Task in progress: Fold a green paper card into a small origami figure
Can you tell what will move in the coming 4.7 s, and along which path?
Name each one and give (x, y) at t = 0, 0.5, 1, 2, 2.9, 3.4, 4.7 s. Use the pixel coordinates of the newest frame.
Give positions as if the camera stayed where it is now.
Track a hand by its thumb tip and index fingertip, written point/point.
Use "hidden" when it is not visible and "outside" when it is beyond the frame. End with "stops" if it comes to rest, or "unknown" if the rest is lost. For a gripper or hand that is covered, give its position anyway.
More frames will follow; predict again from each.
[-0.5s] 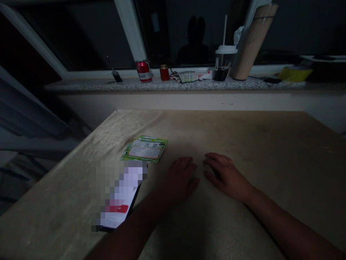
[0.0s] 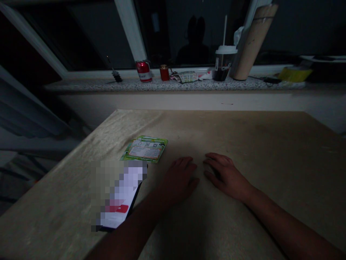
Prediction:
green printed paper card: (146, 149) (146, 149) (144, 149) (159, 151) (218, 168) (224, 165) (216, 179)
left hand: (196, 180)/(197, 168) (197, 182)/(197, 173) (201, 197)/(199, 189) (202, 198)/(200, 187) (193, 159)/(185, 152) (203, 156)/(202, 158) (211, 169)/(206, 171)
right hand: (208, 173)/(203, 163) (208, 172)/(203, 162) (165, 158)/(155, 153) (171, 162)/(166, 156) (227, 160)/(231, 162) (245, 158)/(239, 154) (215, 180)/(218, 165)

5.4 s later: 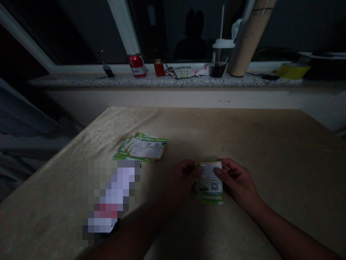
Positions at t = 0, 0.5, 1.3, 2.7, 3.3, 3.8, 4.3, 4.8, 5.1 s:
right hand: (216, 169)/(215, 169) (214, 170)/(216, 169) (213, 171)/(216, 169) (212, 172)/(218, 170) (213, 172)/(219, 170) (212, 173)/(219, 171) (213, 172)/(219, 171) (217, 170)/(219, 179) (216, 170)/(216, 177)

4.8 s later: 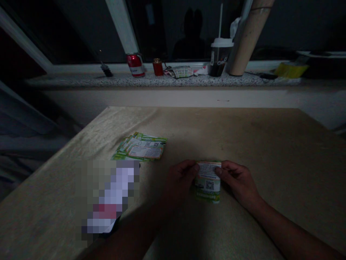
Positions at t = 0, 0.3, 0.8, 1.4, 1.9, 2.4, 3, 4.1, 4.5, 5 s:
green printed paper card: (208, 182) (208, 181) (208, 184) (207, 185) (203, 183) (213, 172) (205, 171) (204, 170) (204, 171) (209, 182)
left hand: (201, 166)/(203, 169) (200, 166)/(202, 168) (198, 167)/(201, 169) (199, 167)/(201, 171) (196, 164)/(196, 168) unknown
right hand: (216, 169)/(218, 178) (215, 169)/(215, 175) (214, 169)/(216, 179) (218, 167)/(219, 175) (217, 173)/(214, 161) (215, 176)/(211, 174) (202, 184)/(198, 181) (202, 184)/(198, 179) (202, 185)/(198, 179) (210, 172)/(209, 173)

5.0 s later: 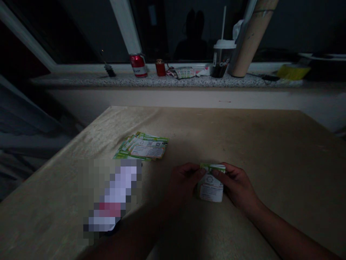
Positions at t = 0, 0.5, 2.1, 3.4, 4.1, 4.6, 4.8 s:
green printed paper card: (211, 182) (211, 183) (209, 183) (200, 183) (201, 183) (201, 178) (203, 169)
left hand: (207, 171)/(205, 175) (205, 169)/(205, 174) (201, 167)/(201, 173) (194, 169)/(192, 173) (193, 170)/(193, 173) (194, 164)/(194, 170) (191, 158)/(191, 163)
right hand: (213, 172)/(211, 173) (213, 170)/(210, 172) (216, 167)/(212, 175) (208, 173)/(205, 172) (211, 189)/(206, 172) (210, 185)/(211, 161) (211, 176)/(210, 174)

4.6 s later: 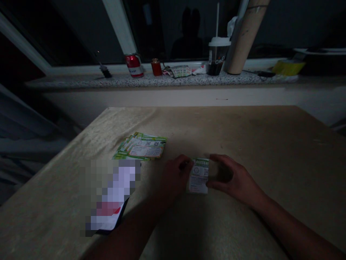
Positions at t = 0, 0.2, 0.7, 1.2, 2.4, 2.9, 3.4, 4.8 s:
green printed paper card: (199, 176) (200, 167) (205, 166) (205, 170) (210, 168) (209, 162) (210, 166) (209, 177)
left hand: (192, 162)/(192, 168) (189, 157)/(189, 161) (203, 170)/(202, 165) (203, 168)/(200, 173) (203, 172)/(203, 176) (195, 166)/(194, 168) (203, 169)/(200, 168) (199, 167)/(200, 168)
right hand: (208, 182)/(209, 159) (209, 174)/(208, 172) (215, 171)/(212, 169) (212, 173)/(209, 172) (219, 166)/(221, 167) (223, 160)/(224, 151) (218, 165)/(220, 158) (214, 171)/(216, 174)

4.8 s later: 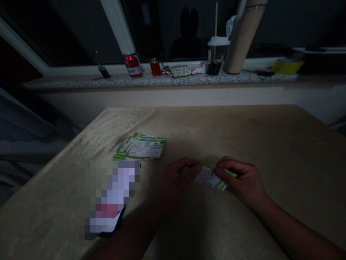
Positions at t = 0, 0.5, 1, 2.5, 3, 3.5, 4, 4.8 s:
green printed paper card: (210, 177) (211, 176) (210, 178) (205, 171) (206, 174) (203, 178) stops
left hand: (200, 167)/(201, 168) (200, 167)/(200, 167) (199, 167)/(199, 168) (191, 160)/(191, 161) (192, 165)/(193, 167) (192, 171)/(191, 172) (192, 171)/(193, 166) (198, 187)/(196, 173)
right hand: (215, 171)/(217, 174) (215, 170)/(216, 174) (214, 170)/(215, 175) (219, 166)/(219, 170) (215, 164)/(220, 174) (212, 169)/(218, 178) (211, 169)/(209, 168) (209, 183)/(209, 173)

